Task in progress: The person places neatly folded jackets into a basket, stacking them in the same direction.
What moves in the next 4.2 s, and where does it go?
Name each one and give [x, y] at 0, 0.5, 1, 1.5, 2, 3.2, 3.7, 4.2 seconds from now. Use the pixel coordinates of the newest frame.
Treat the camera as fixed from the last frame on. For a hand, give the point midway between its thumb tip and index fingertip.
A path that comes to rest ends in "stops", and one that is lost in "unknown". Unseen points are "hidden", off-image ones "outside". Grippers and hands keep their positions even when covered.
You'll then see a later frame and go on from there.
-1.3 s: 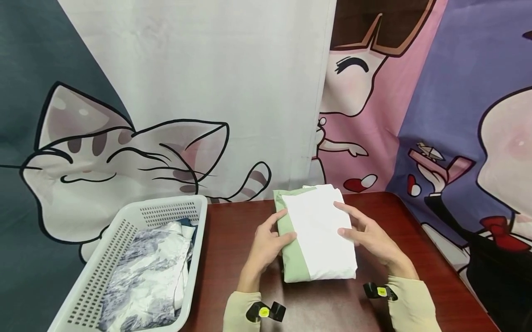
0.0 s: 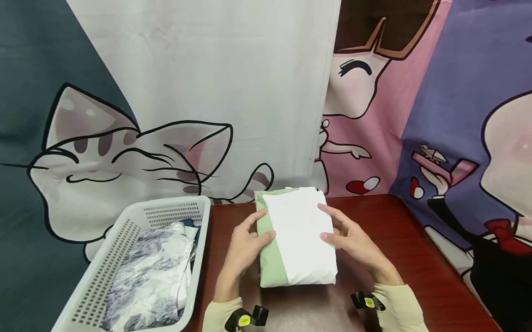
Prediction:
folded white and green jacket: [295, 237] [280, 238] [253, 243] [229, 240] [204, 245] [157, 258] [155, 263] [158, 266]
left hand: [270, 222] [253, 223] [226, 228] [199, 226] [170, 233] [122, 247] [121, 251] [130, 257]
right hand: [319, 222] [305, 225] [279, 230] [255, 226] [231, 230] [180, 246] [177, 252] [182, 256]

